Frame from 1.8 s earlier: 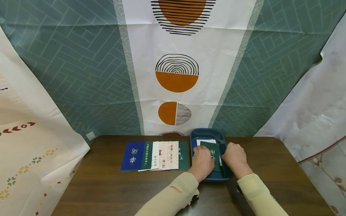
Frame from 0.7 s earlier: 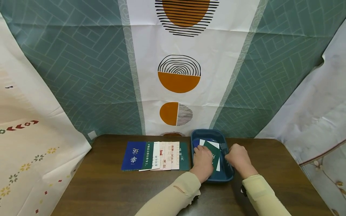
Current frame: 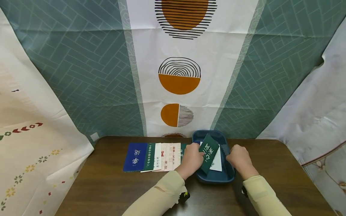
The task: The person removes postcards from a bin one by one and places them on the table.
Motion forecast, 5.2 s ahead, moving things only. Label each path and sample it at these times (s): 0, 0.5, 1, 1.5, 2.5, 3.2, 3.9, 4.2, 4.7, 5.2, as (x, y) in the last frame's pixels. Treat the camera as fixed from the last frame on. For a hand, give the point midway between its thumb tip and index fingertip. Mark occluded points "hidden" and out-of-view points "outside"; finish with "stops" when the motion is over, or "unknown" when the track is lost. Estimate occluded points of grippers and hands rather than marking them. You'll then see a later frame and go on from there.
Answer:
green postcard with white characters 心之所向: (208, 153) (192, 140) (174, 131) (159, 131) (130, 143) (130, 152) (133, 156) (133, 157) (129, 157) (129, 157)
left hand: (202, 152) (185, 140) (166, 132) (151, 133) (121, 147) (121, 155) (122, 162) (123, 161) (150, 138) (189, 141)

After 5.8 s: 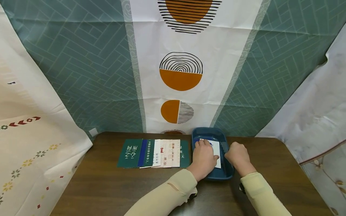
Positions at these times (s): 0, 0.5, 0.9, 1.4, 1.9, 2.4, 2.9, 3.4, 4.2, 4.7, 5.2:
white postcard with blue circular lettering: (215, 152) (212, 151) (211, 152) (215, 155) (215, 156) (210, 148) (200, 135) (183, 126) (155, 124) (136, 126) (127, 141)
left hand: (210, 148) (209, 153) (208, 155) (206, 153) (209, 154) (203, 148) (191, 136) (173, 127) (145, 126) (123, 130) (114, 144)

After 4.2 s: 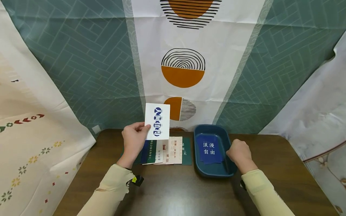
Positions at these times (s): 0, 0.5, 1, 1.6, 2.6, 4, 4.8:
white postcard with blue circular lettering: (157, 122) (139, 124) (131, 139) (132, 146) (127, 149) stops
left hand: (147, 124) (125, 128) (117, 141) (119, 149) (138, 132) (209, 142) (209, 148)

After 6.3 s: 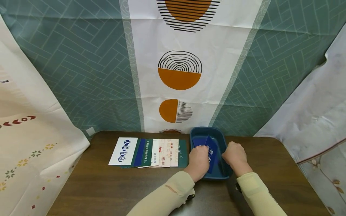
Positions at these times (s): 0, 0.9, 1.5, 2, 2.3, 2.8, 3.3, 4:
blue postcard with white characters 浪漫自由: (210, 153) (204, 142) (190, 128) (171, 122) (151, 122) (123, 133) (114, 142) (119, 150)
left hand: (206, 155) (197, 143) (182, 130) (162, 126) (141, 126) (113, 138) (103, 146) (108, 153)

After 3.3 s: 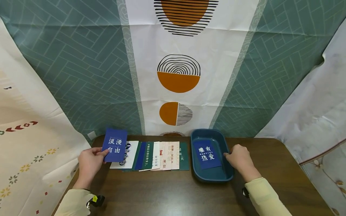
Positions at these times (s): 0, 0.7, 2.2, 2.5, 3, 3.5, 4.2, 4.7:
blue postcard with white characters 浪漫自由: (115, 145) (120, 153) (120, 156) stops
blue postcard with white characters 唯有热爱: (207, 154) (207, 154) (207, 154) (207, 154) (207, 150) (206, 151) (213, 153) (214, 154)
left hand: (104, 150) (110, 157) (167, 141) (202, 151) (211, 161) (211, 160) (208, 155) (206, 152)

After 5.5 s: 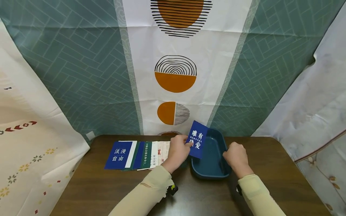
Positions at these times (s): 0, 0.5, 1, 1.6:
blue postcard with white characters 唯有热爱: (196, 139) (151, 134) (127, 136) (108, 144)
left hand: (190, 140) (143, 134) (114, 138) (97, 147)

